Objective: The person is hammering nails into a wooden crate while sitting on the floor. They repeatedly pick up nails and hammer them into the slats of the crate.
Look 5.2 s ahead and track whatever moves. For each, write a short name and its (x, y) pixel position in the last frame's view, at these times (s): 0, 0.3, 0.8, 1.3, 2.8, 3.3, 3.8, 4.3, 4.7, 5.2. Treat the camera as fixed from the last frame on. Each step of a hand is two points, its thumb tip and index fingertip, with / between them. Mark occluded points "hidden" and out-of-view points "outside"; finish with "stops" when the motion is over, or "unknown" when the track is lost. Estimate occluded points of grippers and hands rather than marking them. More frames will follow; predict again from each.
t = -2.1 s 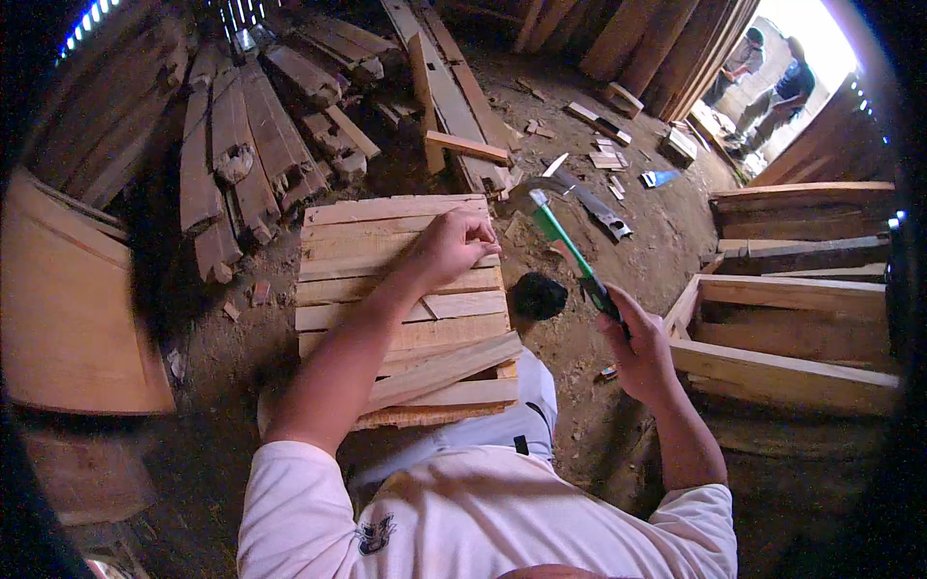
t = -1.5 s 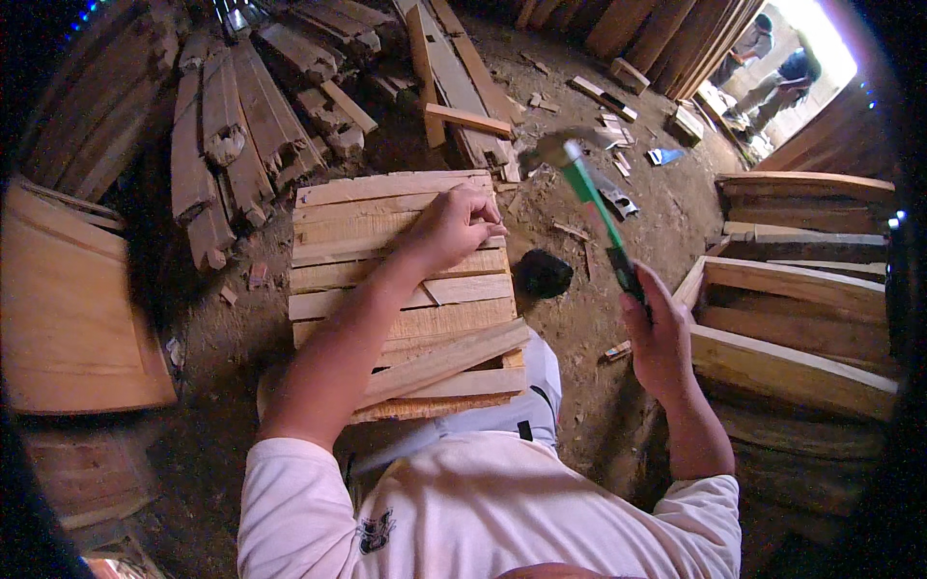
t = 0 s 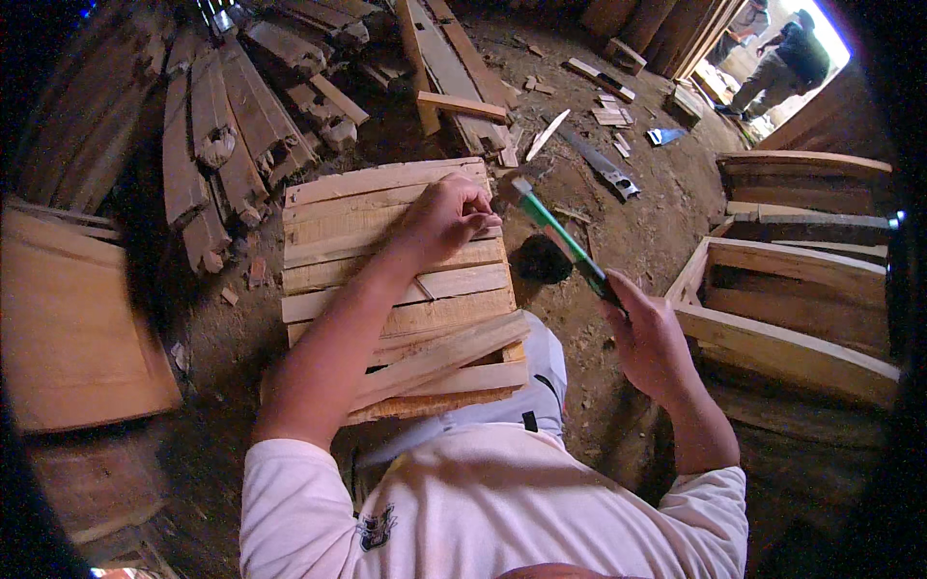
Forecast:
green-handled claw hammer: (563, 240) (600, 228) (569, 236) (586, 221) (651, 208) (577, 235) (668, 190) (578, 235) (613, 212) (719, 175)
left hand: (495, 223)/(482, 215) (466, 203)/(479, 194) (454, 185)/(433, 153) (456, 183)/(429, 166) (453, 179)/(431, 161) (449, 183)/(433, 171) (447, 175)/(434, 161) (448, 183)/(436, 171) (440, 178)/(431, 166) (436, 178)/(433, 166)
right hand: (605, 308)/(606, 277) (616, 306)/(619, 278) (607, 303)/(606, 268) (620, 296)/(622, 257) (627, 302)/(638, 265) (614, 308)/(614, 279) (630, 289)/(638, 267) (619, 303)/(630, 306) (633, 283)/(642, 292) (653, 278)/(656, 275)

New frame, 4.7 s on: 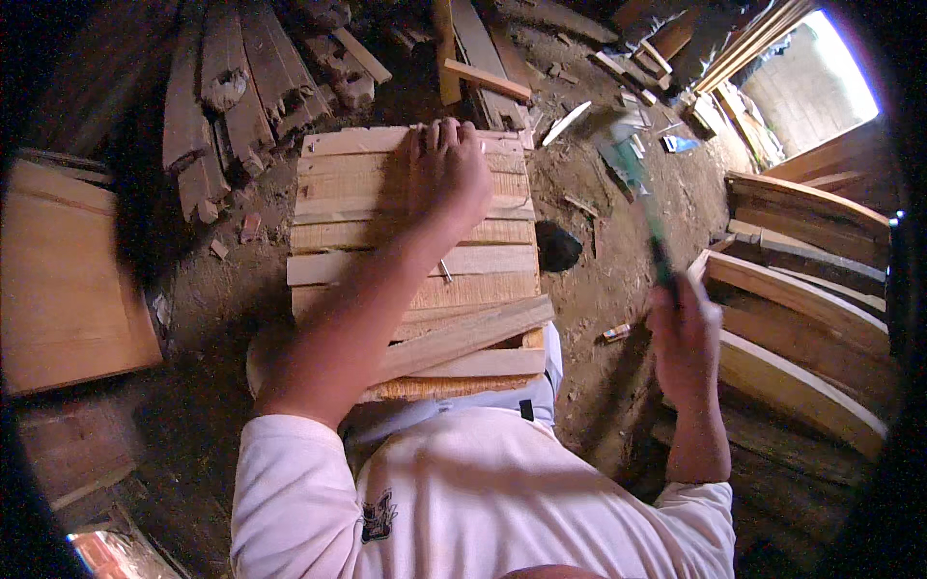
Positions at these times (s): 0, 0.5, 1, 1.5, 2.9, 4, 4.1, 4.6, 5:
green-handled claw hammer: (649, 217) (756, 205) (581, 253) (608, 235) (596, 298) (411, 207) (411, 206) (417, 207) (409, 202)
metal nail: (445, 269) (445, 269) (445, 269) (445, 269) (445, 269) (209, 288) (209, 289) (284, 193) (303, 200)
left hand: (473, 150)/(464, 137) (469, 150)/(466, 137) (475, 154)/(470, 142) (469, 148)/(465, 140) (459, 141)/(461, 127) (214, 277)/(230, 272) (212, 278)/(228, 273) (294, 188)/(292, 188) (307, 201)/(304, 185)
right hand: (658, 290)/(664, 300) (679, 289)/(680, 286) (616, 313)/(624, 309) (628, 312)/(636, 316) (589, 356)/(584, 373) (465, 279)/(462, 243) (464, 275)/(461, 238) (467, 270)/(463, 236) (462, 267)/(457, 233)

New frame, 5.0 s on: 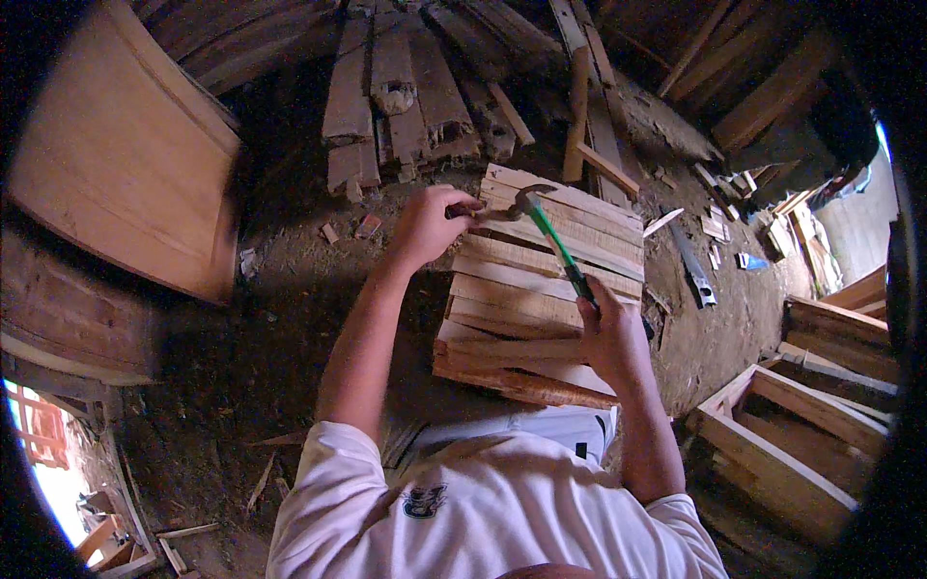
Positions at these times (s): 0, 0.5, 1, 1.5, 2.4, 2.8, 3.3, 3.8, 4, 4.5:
green-handled claw hammer: (556, 243) (636, 254) (570, 265) (568, 267) (565, 268) (560, 267) (563, 213) (543, 228) (575, 190) (538, 232)
left hand: (471, 215)/(473, 202) (489, 176)/(488, 172) (496, 201)/(492, 196) (491, 203)/(489, 195) (488, 203)/(485, 194) (486, 205)/(478, 202) (486, 209)/(476, 209) stops
right hand: (583, 304)/(584, 278) (639, 321)/(646, 297) (597, 324)/(596, 293) (592, 325)/(593, 296) (589, 325)/(592, 296) (584, 330)/(589, 302) (591, 288)/(592, 254) (578, 283)/(577, 250) (587, 276)/(591, 239) (572, 295)/(576, 257)

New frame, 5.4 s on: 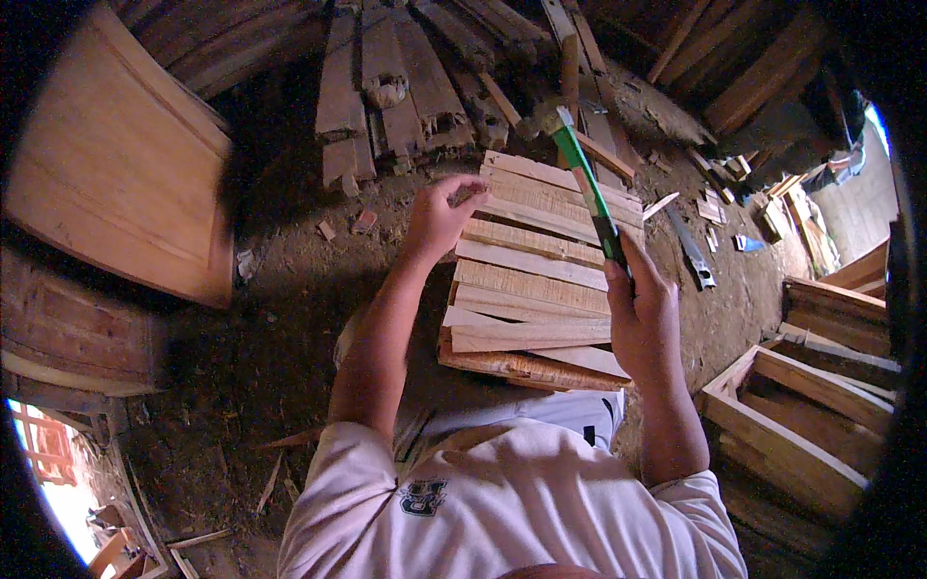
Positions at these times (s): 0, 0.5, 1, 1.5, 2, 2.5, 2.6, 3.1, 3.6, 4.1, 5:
green-handled claw hammer: (588, 185) (553, 213) (540, 198) (556, 164) (541, 187) (557, 170) (525, 210) (567, 158) (525, 207) (601, 143) (529, 192)
left hand: (484, 193)/(475, 180) (577, 297)/(540, 225) (578, 290)/(534, 224) (574, 285)/(533, 221) (571, 282)/(533, 220) stops
right hand: (609, 265)/(612, 232) (597, 278)/(596, 248) (591, 264)/(590, 229) (596, 257)/(594, 216) (601, 264)/(598, 224) (595, 263)/(594, 219) (592, 274)/(587, 230) (602, 251)/(608, 203) (597, 269)/(592, 228) (613, 251)/(615, 214) (601, 261)/(593, 220)

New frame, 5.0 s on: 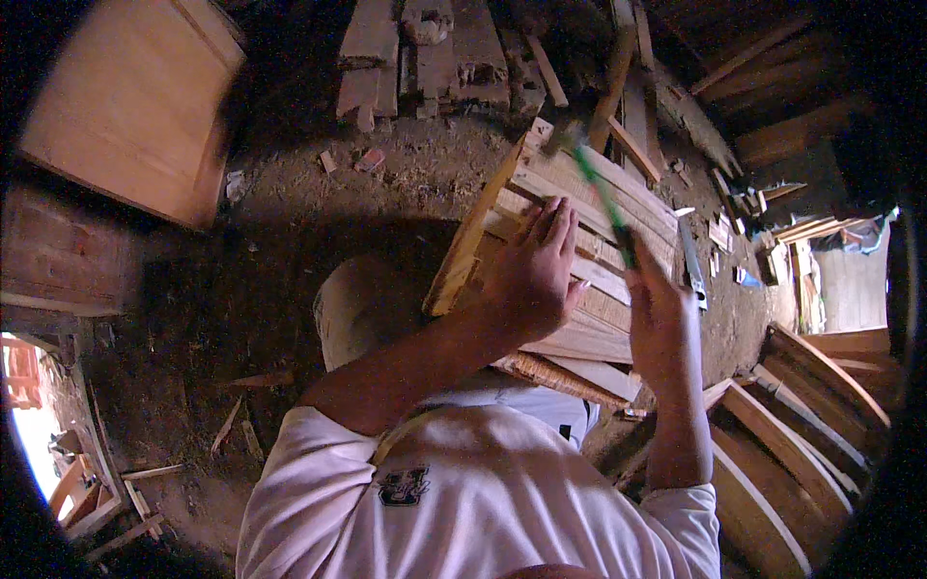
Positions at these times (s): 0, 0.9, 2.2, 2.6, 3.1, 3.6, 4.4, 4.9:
green-handled claw hammer: (601, 191) (667, 177) (594, 403) (587, 413) stops
left hand: (588, 284)/(575, 213) (583, 282)/(576, 214) (500, 218)/(515, 199) (504, 220)/(518, 201) (513, 231)/(527, 211) (522, 232)/(538, 212) (534, 223)/(549, 206) (523, 209)/(539, 191)
right hand: (637, 278)/(641, 232) (653, 274)/(673, 222) (584, 398)/(590, 401) (591, 322)/(592, 319) (595, 315)/(590, 316) (612, 318)/(611, 319) (636, 400)/(631, 403) (526, 398)/(527, 405)

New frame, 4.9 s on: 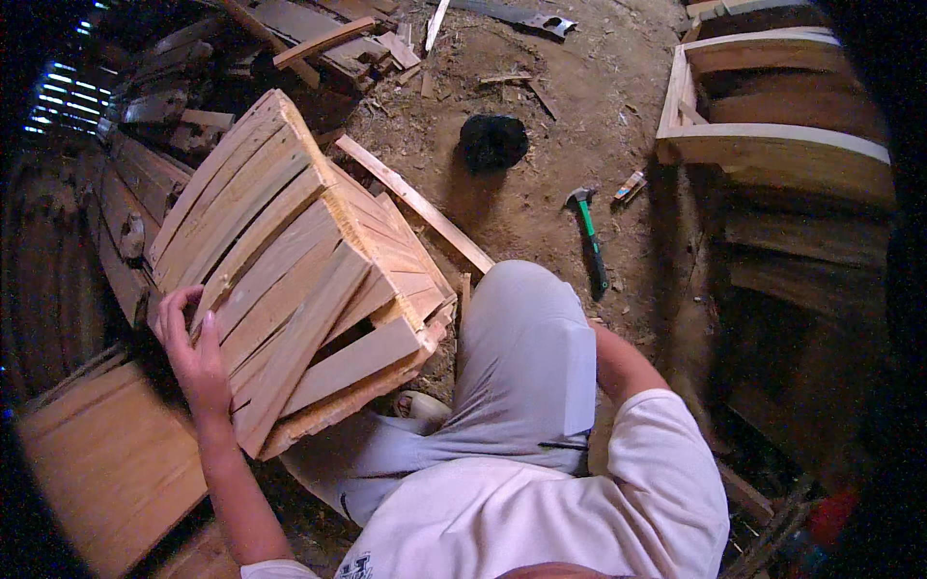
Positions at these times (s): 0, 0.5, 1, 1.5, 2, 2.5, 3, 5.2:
long pale wood strip: (420, 201) (479, 200) (482, 246) (482, 246) hidden hidden hidden hidden
rough wooden slat with a knot: (239, 255) (239, 255) (239, 255) (239, 255) (239, 255) (247, 258) (239, 260) (197, 298)
left hand: (205, 317)/(195, 292) (204, 317)/(195, 292) (221, 311)/(208, 289) (238, 277)/(214, 258) (229, 309)/(210, 303) (223, 304)/(214, 302) (212, 305)/(213, 312) (181, 347)/(168, 317)
right hand: (528, 288)/(538, 290) (530, 236)/(524, 239) (564, 278)/(563, 279) (605, 290)/(602, 304) (475, 156)/(479, 154) (336, 184)/(354, 151) (331, 184)/(363, 156) (301, 234)/(289, 219)

